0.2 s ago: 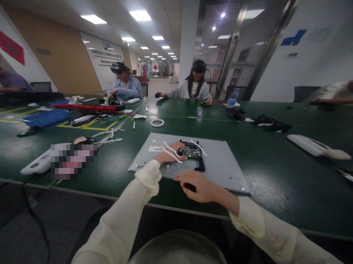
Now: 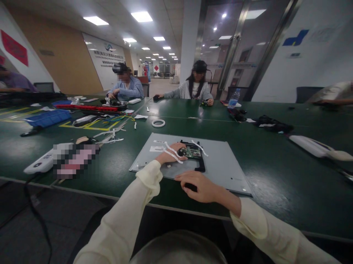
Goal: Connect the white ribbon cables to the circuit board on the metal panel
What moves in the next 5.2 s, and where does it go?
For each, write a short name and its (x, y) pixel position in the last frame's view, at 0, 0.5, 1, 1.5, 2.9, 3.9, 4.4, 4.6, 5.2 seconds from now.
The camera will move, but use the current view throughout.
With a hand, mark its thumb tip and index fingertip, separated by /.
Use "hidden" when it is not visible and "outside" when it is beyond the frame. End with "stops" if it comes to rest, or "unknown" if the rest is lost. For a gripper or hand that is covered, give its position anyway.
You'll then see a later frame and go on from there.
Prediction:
white ribbon strip: (174, 150) (174, 151) (173, 151) (192, 146) (192, 148) (130, 128) (177, 141) (180, 142) (191, 146)
white ribbon strip: (173, 155) (172, 156) (172, 157) (191, 151) (190, 152) (127, 135) (177, 146) (180, 147) (190, 150)
left hand: (187, 159)/(188, 149) (187, 160)/(189, 150) (187, 160)/(189, 149) (200, 146)/(201, 142) (197, 148)/(196, 146) (147, 126)/(149, 121) (183, 141)/(182, 134) unknown
right hand: (186, 191)/(183, 192) (203, 147)/(199, 144) (206, 148)/(204, 147) (204, 151)/(201, 148) (203, 150)/(201, 148) (205, 149)/(203, 149) (202, 147)/(202, 148) (202, 146)/(202, 147) (202, 145)/(200, 144)

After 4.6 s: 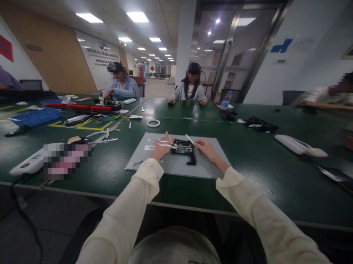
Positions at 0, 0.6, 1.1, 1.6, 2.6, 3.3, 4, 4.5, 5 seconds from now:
white ribbon strip: (174, 141) (184, 145) (180, 145) (171, 139) (175, 141) (178, 142) (181, 144) stops
white ribbon strip: (174, 146) (183, 149) (178, 149) (170, 143) (174, 146) (177, 147) (180, 147) stops

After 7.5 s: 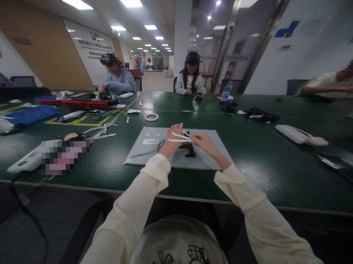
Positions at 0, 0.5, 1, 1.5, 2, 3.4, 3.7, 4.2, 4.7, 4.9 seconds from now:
white ribbon strip: (181, 136) (186, 140) (190, 147) (192, 148) (192, 149) hidden hidden hidden (194, 150) (194, 150)
white ribbon strip: (179, 141) (166, 137) (175, 149) (177, 152) (177, 154) (170, 150) (182, 150) (164, 139) (160, 143) (160, 143)
left hand: (182, 133)/(183, 124) (179, 129)/(182, 139) (188, 145)/(185, 153) (186, 146)/(184, 153) (185, 148)/(182, 153) (180, 147)/(178, 152) (179, 141)/(177, 147) (163, 129)/(166, 135) (155, 134)/(157, 132) (156, 138)/(159, 135)
right hand: (189, 136)/(194, 144) (196, 138)/(200, 145) (197, 145)/(201, 151) (198, 146)/(201, 151) (199, 146)/(201, 151) (185, 156)/(180, 153) (190, 148)/(187, 147) (177, 139)/(175, 138) (165, 147)/(165, 148) (165, 148)/(164, 149)

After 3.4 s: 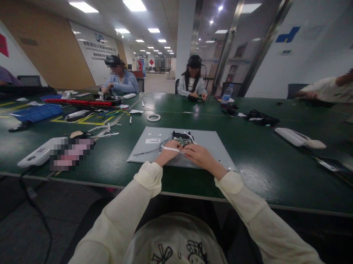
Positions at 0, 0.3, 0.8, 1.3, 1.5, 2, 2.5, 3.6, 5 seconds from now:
white ribbon strip: (172, 149) (183, 149) (166, 138) (162, 142) (162, 143) (163, 141) (162, 145) (162, 145) hidden
left hand: (181, 147)/(179, 151) (180, 141)/(178, 147) (166, 129)/(168, 135) (158, 133)/(159, 132) (159, 137)/(161, 135) (159, 137)/(161, 135) (160, 139)/(162, 137) (161, 137)/(164, 136) (163, 136)/(164, 136)
right hand: (186, 155)/(181, 152) (191, 147)/(188, 146) (179, 138)/(177, 137) (167, 146)/(167, 147) (167, 147)/(166, 148) (168, 146)/(167, 146) (165, 151)/(164, 150) (161, 156)/(163, 156) (162, 152)/(163, 153)

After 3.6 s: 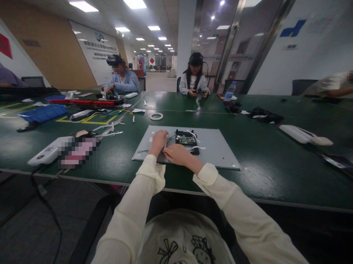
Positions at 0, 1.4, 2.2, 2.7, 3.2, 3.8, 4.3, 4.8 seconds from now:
left hand: (165, 136)/(168, 135) (167, 134)/(168, 135) (169, 133)/(168, 133) (169, 134)/(169, 134) (166, 128)/(166, 128) (174, 129)/(173, 130) (178, 132)/(178, 130) (178, 132)/(179, 129)
right hand: (166, 154)/(167, 154) (167, 150)/(167, 151) (180, 134)/(177, 133) (180, 135)/(176, 134) (180, 135)/(176, 132) (178, 134)/(176, 132) (178, 133)/(177, 132) (180, 132)/(177, 132)

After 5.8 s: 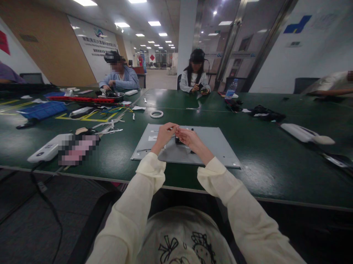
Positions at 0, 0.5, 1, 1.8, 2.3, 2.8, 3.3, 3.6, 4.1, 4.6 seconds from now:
left hand: (177, 127)/(179, 128) (176, 130)/(176, 131) (118, 126)/(118, 127) (114, 133)/(116, 130) (114, 132)/(116, 129) (113, 134)/(117, 131) (116, 132)/(111, 125) (113, 134)/(110, 126) (122, 123)/(125, 121) (161, 124)/(164, 123)
right hand: (180, 131)/(177, 130) (177, 134)/(176, 133) (176, 136)/(172, 135) (175, 138)/(171, 138) (175, 139)/(170, 140) (175, 139)/(170, 140) (175, 139)/(170, 140) (175, 140)/(170, 141) (180, 132)/(176, 132) (163, 166)/(156, 152)

